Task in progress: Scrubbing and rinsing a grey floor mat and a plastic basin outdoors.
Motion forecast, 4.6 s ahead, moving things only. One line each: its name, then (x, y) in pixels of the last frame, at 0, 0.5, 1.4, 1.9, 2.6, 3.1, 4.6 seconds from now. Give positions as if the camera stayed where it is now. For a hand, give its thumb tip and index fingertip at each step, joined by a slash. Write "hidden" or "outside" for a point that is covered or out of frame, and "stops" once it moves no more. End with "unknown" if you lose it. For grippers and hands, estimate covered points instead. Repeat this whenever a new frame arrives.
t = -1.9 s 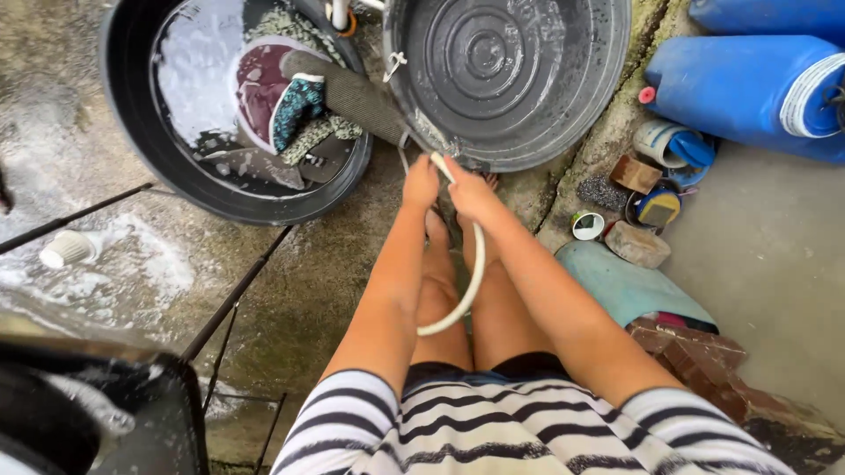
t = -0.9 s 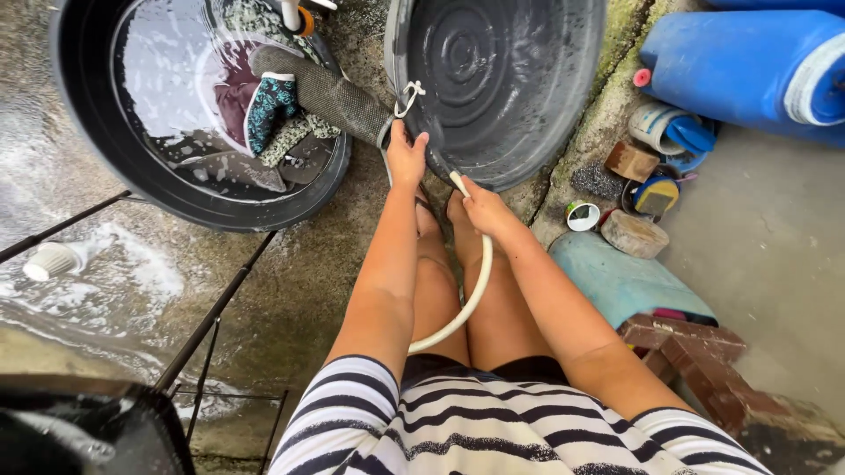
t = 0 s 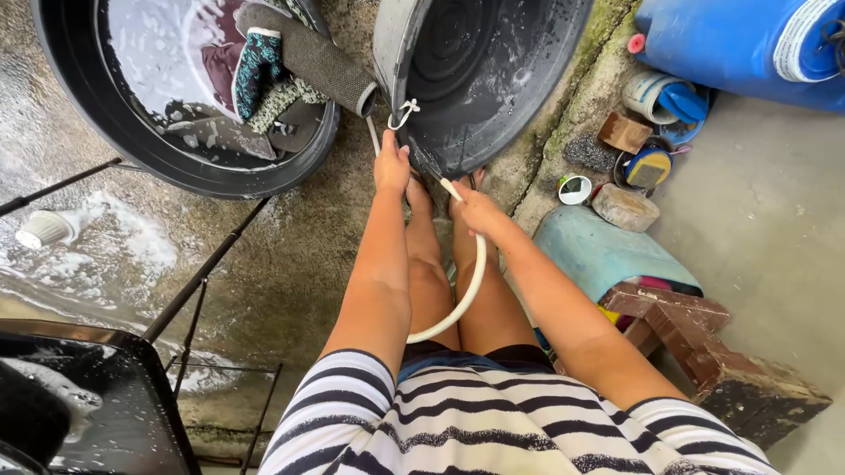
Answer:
large grey plastic basin with string loop: (475, 59) (439, 62) (435, 115) (401, 112) (344, 243) (278, 383) outside
white water hose: (478, 274) (488, 263) (498, 255) (496, 256) (481, 337) (385, 436) outside
left hand: (405, 149)/(394, 136) (428, 141)/(413, 133) (470, 186)/(466, 175) (428, 138)/(412, 131) (348, 332)/(336, 340) outside outside
right hand: (459, 201)/(452, 181) (474, 186)/(472, 154) (487, 191)/(491, 158) (485, 194)/(493, 157) (394, 256)/(378, 228) (310, 400)/(287, 381) outside

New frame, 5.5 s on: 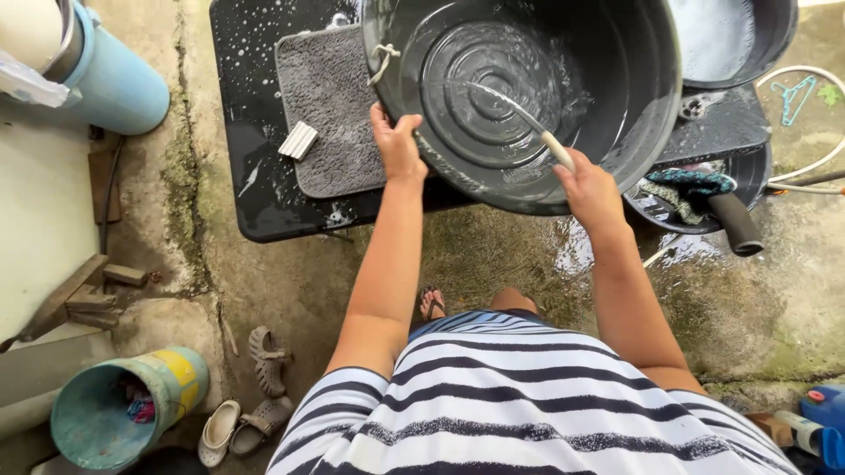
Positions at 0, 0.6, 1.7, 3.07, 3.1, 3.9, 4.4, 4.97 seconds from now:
large grey plastic basin with string loop: (515, 86) (506, 73) (419, 42) stops
white water hose: (560, 153) (506, 156) (575, 170) (462, 216) (461, 217) (448, 227) (458, 220) (482, 182)
blue scrub brush: hidden hidden hidden hidden hidden (429, 77) (467, 80) (533, 64)
left hand: (415, 116)/(395, 99) (402, 115)/(383, 95) (573, 93)/(570, 75) (540, 113)/(542, 126) (538, 114)/(540, 126) (537, 122)/(539, 135) (548, 118)/(548, 131) (568, 103)/(565, 117)
right hand: (557, 167)/(564, 150) (507, 183)/(526, 141) (611, 89)/(600, 88) (475, 38)/(460, 41) (474, 37)/(460, 43) (457, 52)/(452, 51) (508, 50)/(508, 52) (577, 47)/(578, 48)

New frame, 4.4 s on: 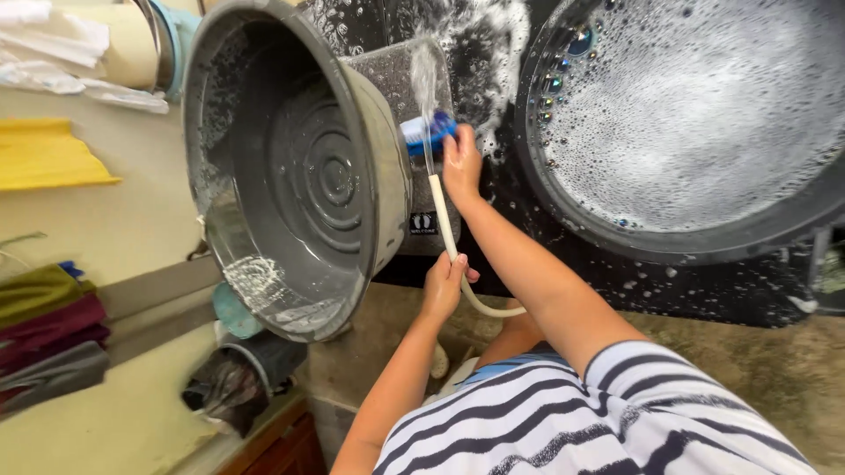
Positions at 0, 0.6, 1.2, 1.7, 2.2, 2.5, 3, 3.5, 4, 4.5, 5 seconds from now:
white water hose: (449, 240) (471, 215) (460, 191) (533, 175) (726, 282) (798, 321) (828, 226) (837, 240) (653, 220) (653, 220) hidden
blue scrub brush: (428, 132) (473, 165) (300, 205) stops
left hand: (462, 256)/(465, 265) (428, 305)/(432, 310) (383, 293)/(396, 297) (472, 284)/(487, 298) (841, 435)/(832, 439) outside/(765, 466) outside outside (787, 357)/(772, 345) (635, 345)/(628, 332) (354, 335)/(367, 319)
right hand: (446, 138)/(449, 139) (474, 215)/(482, 211) (319, 294)/(315, 289) (506, 362)/(518, 346) (692, 473)/(685, 464) (822, 474)/outside outside outside (833, 302)/(830, 276) (696, 375)/(680, 357) (374, 373)/(369, 364)

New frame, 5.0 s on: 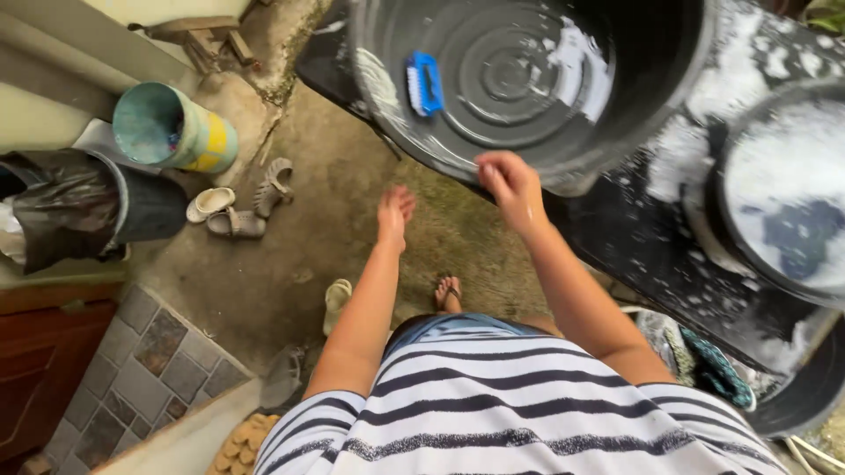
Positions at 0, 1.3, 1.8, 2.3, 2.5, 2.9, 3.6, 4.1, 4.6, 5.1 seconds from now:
large grey plastic basin with string loop: (526, 69) (570, 56) (572, 56) (575, 64) (578, 63) (571, 55) (567, 36) (570, 26) (570, 26) (584, 48)
blue scrub brush: (424, 84) (457, 114) (449, 104) (451, 111) (414, 23) (454, 42) outside stops
left hand: (396, 189)/(405, 188) (398, 94)/(408, 96) (403, 101)/(418, 105) (402, 112)/(408, 112) (405, 112)/(410, 114) (406, 107)/(421, 105) (426, 94)/(402, 67) (417, 60)/(425, 28) (476, 164)/(467, 116) (418, 56)/(409, 42)
right hand: (486, 170)/(480, 165) (451, 130)/(465, 114) (455, 132)/(453, 120) (465, 151)/(456, 131) (426, 91)/(430, 74) (469, 93)/(487, 73) (509, 87)/(514, 83) (428, 37)/(416, 43) (459, 99)/(459, 90) (474, 43)/(476, 25)

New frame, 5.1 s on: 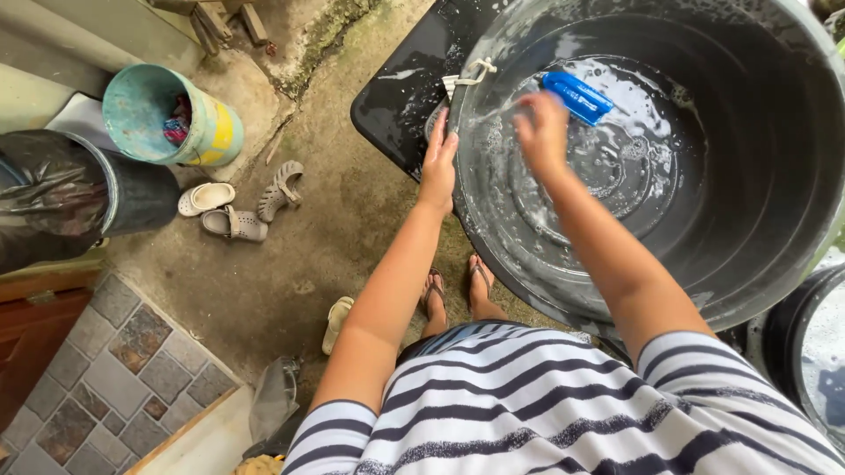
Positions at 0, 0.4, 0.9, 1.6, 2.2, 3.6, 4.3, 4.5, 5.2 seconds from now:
large grey plastic basin with string loop: (636, 158) (630, 150) (630, 149) (630, 152) (625, 156) (651, 136) (702, 133) (706, 129) (694, 134)
blue scrub brush: (577, 96) (507, 128) (489, 188) (463, 148) (511, 123) (622, 229) (679, 54) (693, 139) (752, 270)
left hand: (455, 135)/(444, 108) (441, 169)/(449, 153) (445, 162)/(457, 150) (443, 163)/(457, 153) (475, 190)/(455, 158) (498, 142)/(470, 118) (521, 128)/(510, 105) (534, 120)/(523, 96) (536, 110)/(522, 82)
right hand: (515, 121)/(521, 103) (506, 147)/(525, 132) (485, 212)/(482, 190) (457, 181)/(471, 169) (507, 132)/(527, 108) (612, 240)/(628, 220) (678, 79)/(711, 40) (692, 150)/(734, 126) (811, 284)/(806, 281)

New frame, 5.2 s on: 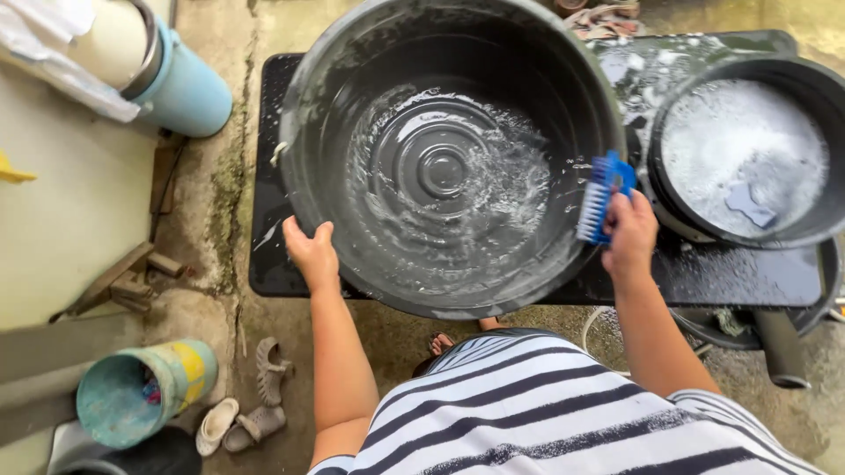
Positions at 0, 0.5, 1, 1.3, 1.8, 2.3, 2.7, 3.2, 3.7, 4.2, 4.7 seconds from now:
large grey plastic basin with string loop: (449, 158) (438, 170) (491, 194) (605, 291) outside outside outside outside outside outside outside
blue scrub brush: (606, 198) (639, 286) stops
left hand: (327, 223)/(303, 213) (314, 235)/(294, 223) (348, 229)/(322, 209) (470, 248)/(461, 219) (664, 392)/(671, 372) (744, 468)/(747, 451) (768, 450)/(768, 431) (820, 474)/(810, 453) outside outside outside
right hand: (618, 195)/(614, 196) (610, 235)/(611, 222) (589, 306)/(622, 279) (643, 439)/(689, 437) outside outside outside outside outside outside outside

